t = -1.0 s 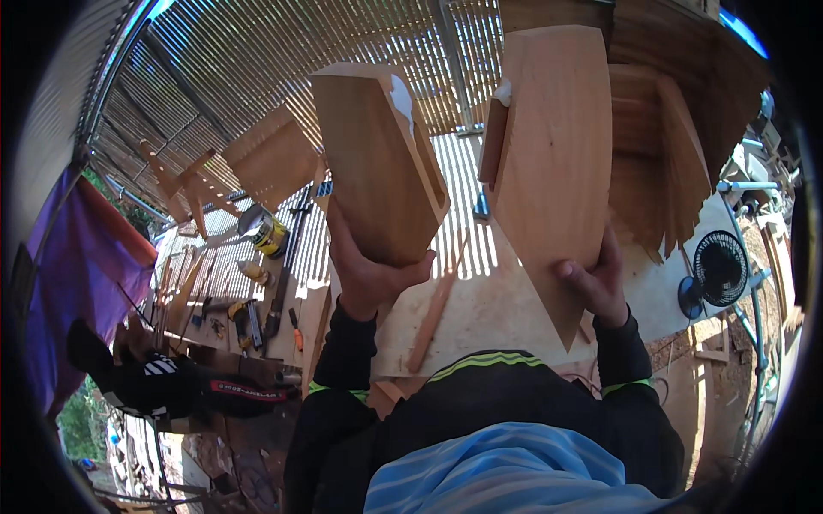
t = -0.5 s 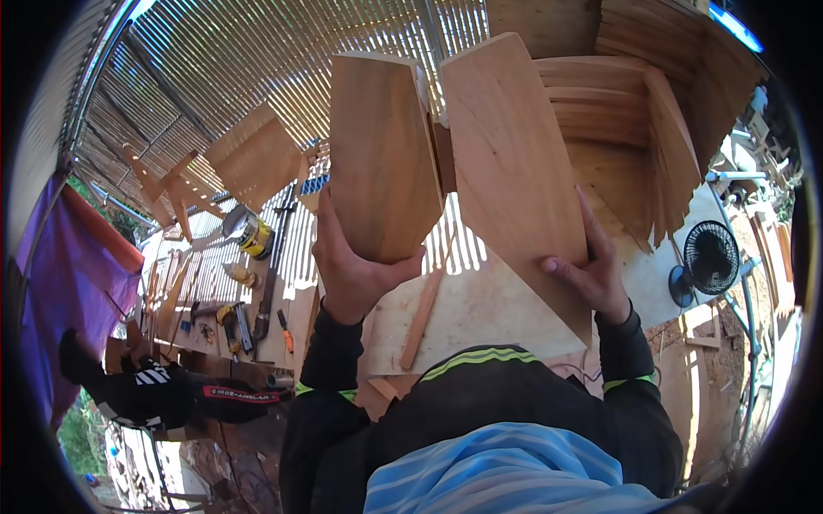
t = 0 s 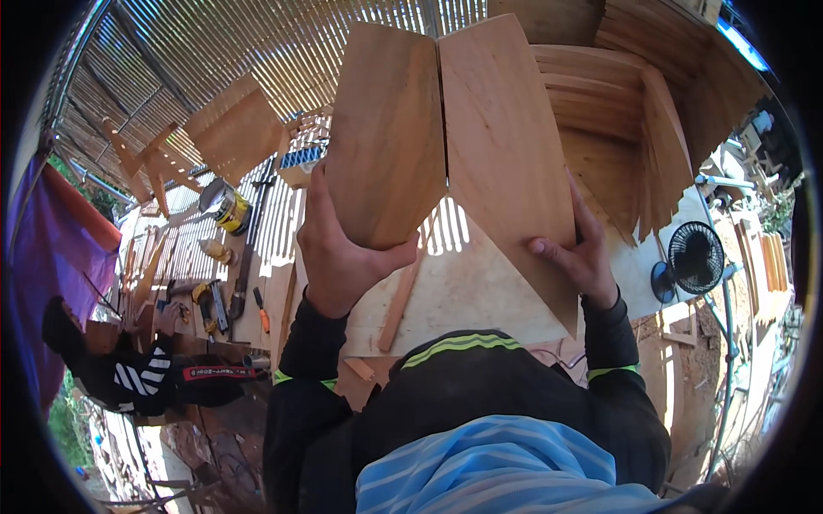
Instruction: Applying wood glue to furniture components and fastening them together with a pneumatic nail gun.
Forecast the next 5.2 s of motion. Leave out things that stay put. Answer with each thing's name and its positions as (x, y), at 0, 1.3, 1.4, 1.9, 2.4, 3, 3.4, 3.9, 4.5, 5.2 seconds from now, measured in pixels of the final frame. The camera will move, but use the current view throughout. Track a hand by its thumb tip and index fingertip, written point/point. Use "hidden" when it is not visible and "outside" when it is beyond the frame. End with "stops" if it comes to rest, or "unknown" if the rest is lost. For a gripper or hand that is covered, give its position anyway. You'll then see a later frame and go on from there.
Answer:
shorter angled wooden board: (386, 136) (410, 163) (410, 164) (413, 166) (416, 171) (424, 179) (427, 186) (446, 265) (440, 255) (443, 243)
longer pointed wooden board: (507, 154) (517, 168) (516, 169) (516, 174) (516, 179) (520, 187) (523, 191) (505, 275) (494, 260) (494, 246)
left hand: (408, 232)/(327, 153) (423, 242)/(352, 167) (423, 242)/(353, 168) (426, 246)/(358, 174) (429, 248)/(367, 179) (437, 249)/(378, 182) (438, 253)/(378, 186) (452, 304)/(420, 262) (449, 289)/(424, 257) (453, 272)/(427, 240)
right hand: (528, 248)/(555, 167) (532, 244)/(556, 176) (532, 244)/(556, 176) (531, 246)/(554, 179) (530, 250)/(552, 183) (532, 254)/(555, 191) (532, 256)/(553, 194) (510, 309)/(522, 267) (497, 291)/(502, 255) (497, 275)/(500, 246)

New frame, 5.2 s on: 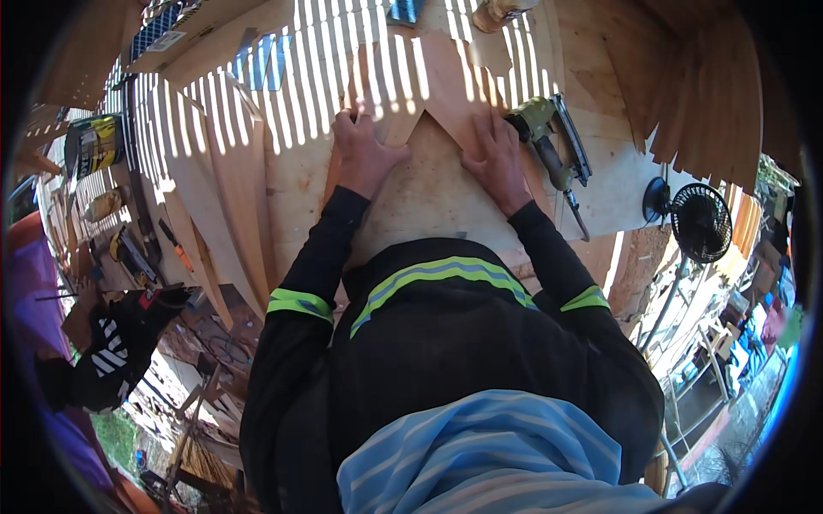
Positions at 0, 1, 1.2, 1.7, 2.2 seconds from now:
left hand: (403, 149)/(360, 102) (405, 150)/(360, 104) (403, 149)/(360, 98) (405, 144)/(359, 96) (410, 133)/(361, 88)
right hand: (466, 155)/(475, 117) (459, 148)/(463, 110) (459, 149)/(462, 111) (455, 144)/(459, 107) (449, 140)/(456, 102)

